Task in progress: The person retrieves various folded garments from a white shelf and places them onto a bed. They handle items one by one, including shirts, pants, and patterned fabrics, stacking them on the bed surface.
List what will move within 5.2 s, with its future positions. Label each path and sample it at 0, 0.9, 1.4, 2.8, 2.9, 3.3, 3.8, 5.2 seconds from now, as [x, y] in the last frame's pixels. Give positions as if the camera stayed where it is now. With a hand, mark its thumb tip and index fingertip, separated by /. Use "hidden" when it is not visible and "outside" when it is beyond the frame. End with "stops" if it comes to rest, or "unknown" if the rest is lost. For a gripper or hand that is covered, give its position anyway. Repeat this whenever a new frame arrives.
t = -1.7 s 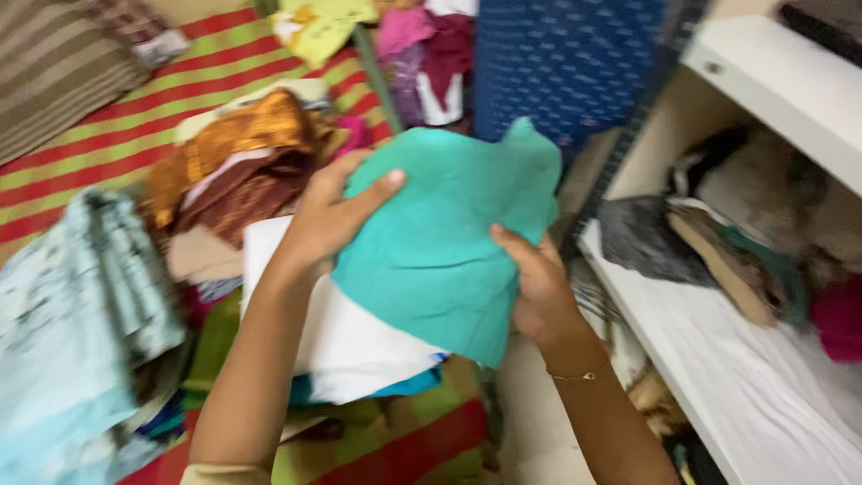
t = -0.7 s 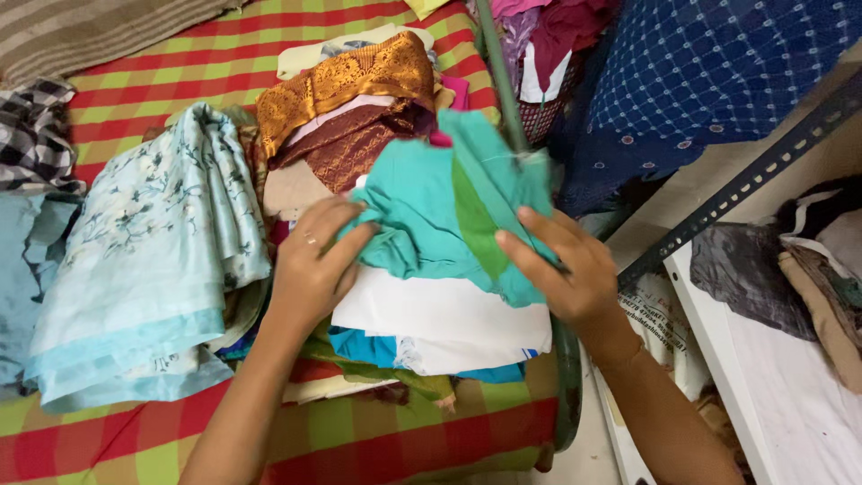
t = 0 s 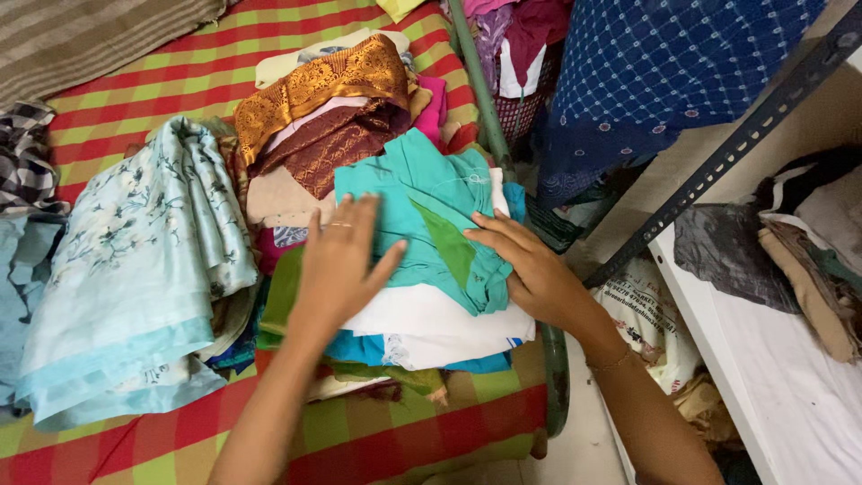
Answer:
folded shiny grey garment: [730, 253] [730, 253] [730, 253] [730, 253] [730, 253] [730, 253] [720, 223] [806, 250]
left hand: [396, 246]/[374, 206] outside [217, 418]/[185, 404] [643, 273]/[665, 249] [640, 276]/[669, 244] [639, 286]/[664, 253] [704, 245]/[666, 226] [726, 212]/[722, 114]
right hand: [518, 273]/[468, 235] [505, 255]/[497, 210] [542, 249]/[526, 225] [682, 304]/[712, 280] [670, 290]/[707, 266] [664, 260]/[696, 244] [727, 262]/[743, 250] outside/[850, 272]

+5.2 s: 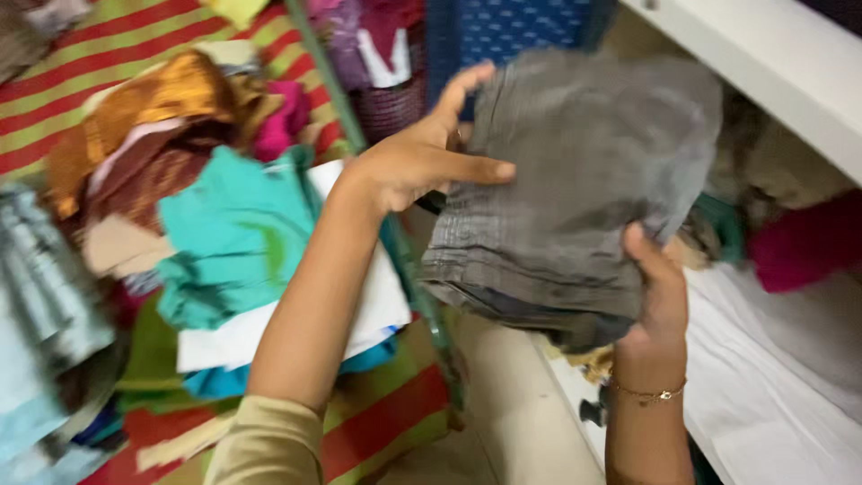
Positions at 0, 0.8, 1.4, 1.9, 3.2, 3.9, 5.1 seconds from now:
folded shiny grey garment: [572, 191] [240, 237] [180, 168] stops
folded cream garment: [797, 312] [797, 312] [797, 312] [797, 312] [770, 188] [731, 324] [496, 414]
left hand: [494, 172]/[481, 77] [175, 235]/[134, 199] [513, 227]/[513, 198] [547, 267]/[567, 241] [557, 294]/[583, 269] [677, 297]/[652, 240] [438, 382]/[477, 379]
right hand: [625, 236]/[619, 201] [276, 237]/[295, 165] [513, 258]/[517, 224] [610, 288]/[624, 269] [764, 254]/[769, 216] [773, 382]/[799, 354] [537, 409]/[529, 392]

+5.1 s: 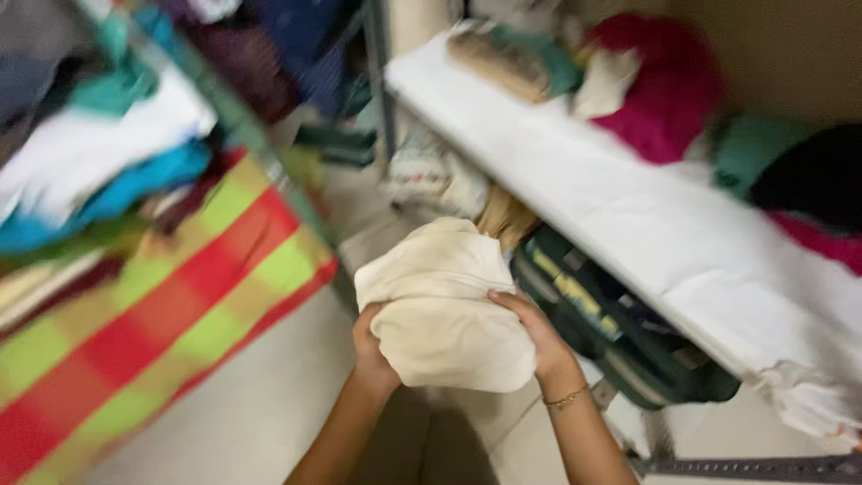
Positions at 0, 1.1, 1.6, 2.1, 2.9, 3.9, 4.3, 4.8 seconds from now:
folded cream garment: [444, 307] outside [23, 468] outside outside hidden hidden hidden
left hand: [381, 303]/[424, 292] outside outside outside outside [385, 255]/[372, 198] [493, 222]/[495, 182] [556, 194]/[550, 165]
right hand: [489, 298]/[480, 290] [218, 480]/[236, 450] [70, 385]/[133, 344] outside outside [395, 268]/[400, 219] [514, 236]/[528, 197] [615, 138]/[693, 137]

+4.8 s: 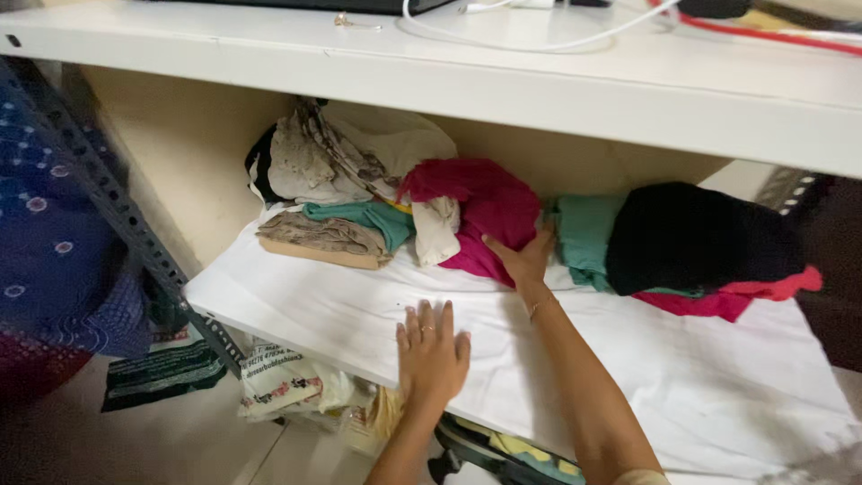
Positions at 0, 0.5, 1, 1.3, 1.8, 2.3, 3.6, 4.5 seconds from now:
magenta cloth: [485, 213] [472, 230] outside outside outside [462, 385] [461, 403] hidden
folded black garment: [700, 240] [700, 240] [700, 240] [700, 240] [700, 240] [700, 240] [700, 240] [662, 227]
left hand: [464, 334]/[443, 302] [472, 332]/[432, 294] outside/[463, 459] outside outside [400, 459]/[403, 441] [573, 482]/[559, 434] [601, 366]/[581, 332]
right hand: [487, 242]/[551, 218] [524, 267]/[519, 245] outside outside outside/[455, 475] [473, 359]/[491, 344] outside [713, 221]/[747, 226]

